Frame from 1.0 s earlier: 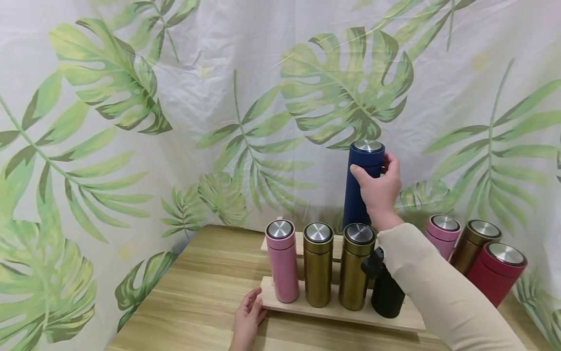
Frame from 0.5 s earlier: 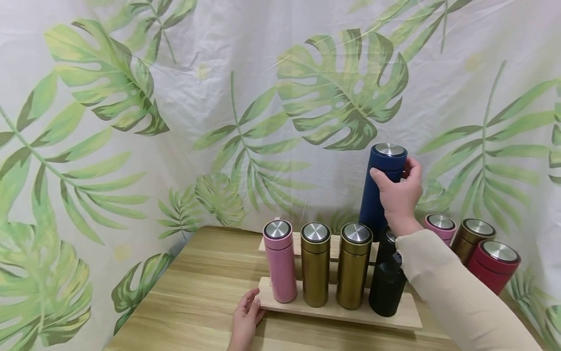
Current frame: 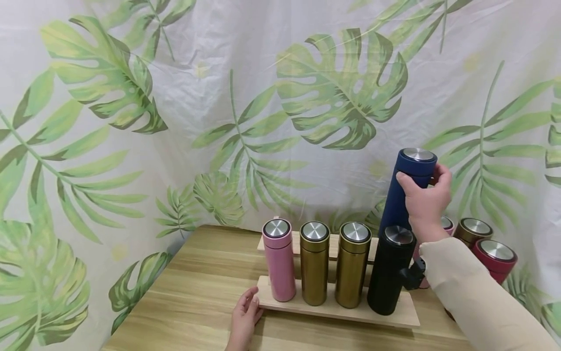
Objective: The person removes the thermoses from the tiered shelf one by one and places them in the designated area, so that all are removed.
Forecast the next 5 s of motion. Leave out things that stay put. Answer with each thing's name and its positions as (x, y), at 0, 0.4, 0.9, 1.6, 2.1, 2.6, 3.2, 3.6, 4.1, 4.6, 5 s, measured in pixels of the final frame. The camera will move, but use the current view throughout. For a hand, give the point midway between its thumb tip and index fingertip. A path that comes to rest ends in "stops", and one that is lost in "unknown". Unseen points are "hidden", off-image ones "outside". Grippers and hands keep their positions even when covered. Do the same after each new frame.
dark blue thermos: (403, 195) (418, 201) (437, 221) (446, 252) (443, 267) (441, 276) stops
left hand: (247, 290) (247, 290) (247, 290) (248, 289) (248, 288) (248, 288) (247, 289) (246, 290) (246, 288) (244, 244) (252, 235)
right hand: (402, 166) (417, 173) (439, 189) (450, 221) (443, 238) (439, 249) (438, 253) (441, 245) (444, 249) (419, 275) (402, 290)

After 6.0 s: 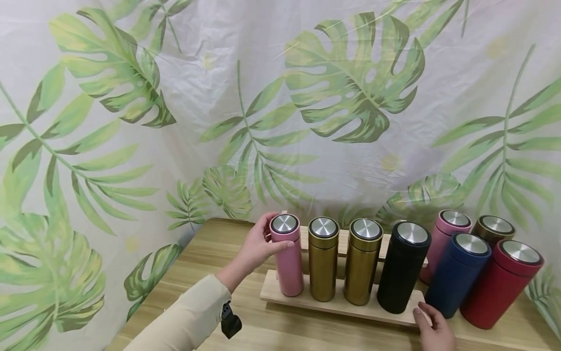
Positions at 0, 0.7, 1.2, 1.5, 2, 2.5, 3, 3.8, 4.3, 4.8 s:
pink thermos: (288, 256) (286, 257) (274, 254) (263, 253) (244, 247) (237, 239) (242, 231) (247, 230) (249, 227) (256, 226)
left hand: (276, 227) (275, 227) (261, 224) (251, 223) (233, 219) (217, 215) (223, 210) (226, 213) (230, 208) (241, 202)

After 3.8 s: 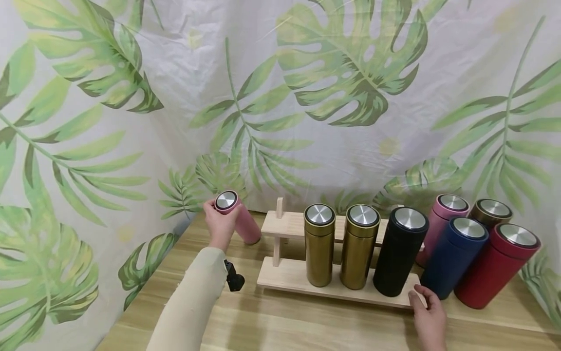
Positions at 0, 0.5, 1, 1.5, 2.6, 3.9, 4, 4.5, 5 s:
pink thermos: (241, 220) (245, 214) (252, 214) (256, 209) stops
gold thermos: (319, 246) (319, 246) (319, 246) (319, 246) (319, 246) (319, 248) (318, 248) (313, 248) (296, 250)
left hand: (220, 203) (224, 197) (235, 192) (228, 182) (286, 203) (308, 219) (307, 219) (299, 221) (282, 228)

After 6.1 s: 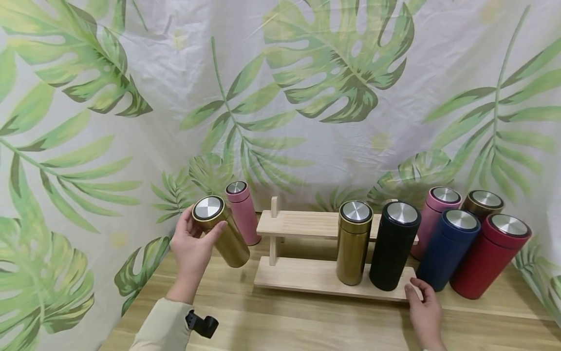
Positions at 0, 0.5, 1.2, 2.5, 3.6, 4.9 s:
gold thermos: (223, 233) (214, 234) (208, 234) (215, 223) stops
left hand: (203, 213) (194, 219) (191, 222) (195, 199) (278, 204) (341, 229)

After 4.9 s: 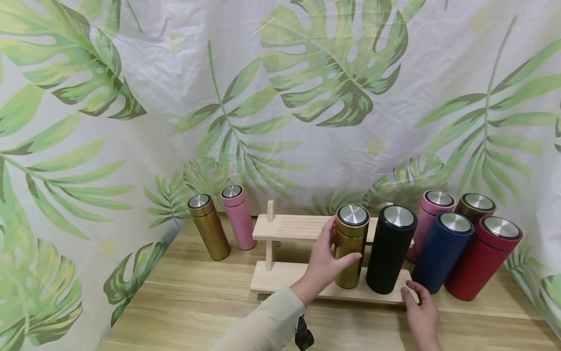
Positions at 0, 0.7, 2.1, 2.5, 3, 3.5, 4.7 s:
gold thermos: (350, 247) (346, 248) (298, 246) (278, 242) (257, 242) (240, 244) (229, 252)
left hand: (338, 232) (334, 237) (283, 240) (264, 237) (242, 237) (225, 240) (216, 246)

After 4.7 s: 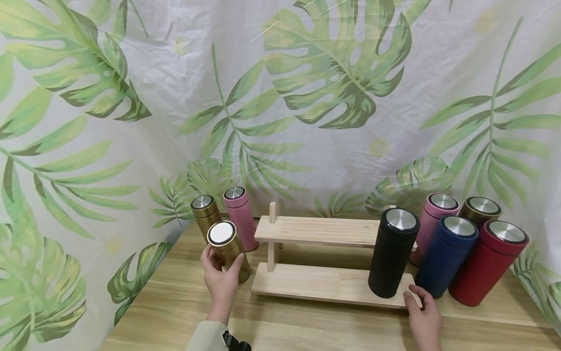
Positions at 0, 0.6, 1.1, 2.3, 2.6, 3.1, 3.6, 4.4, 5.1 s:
left hand: (218, 247) (221, 243) (218, 238) (273, 254) (298, 256) (336, 247) (365, 238) (387, 219) (390, 220)

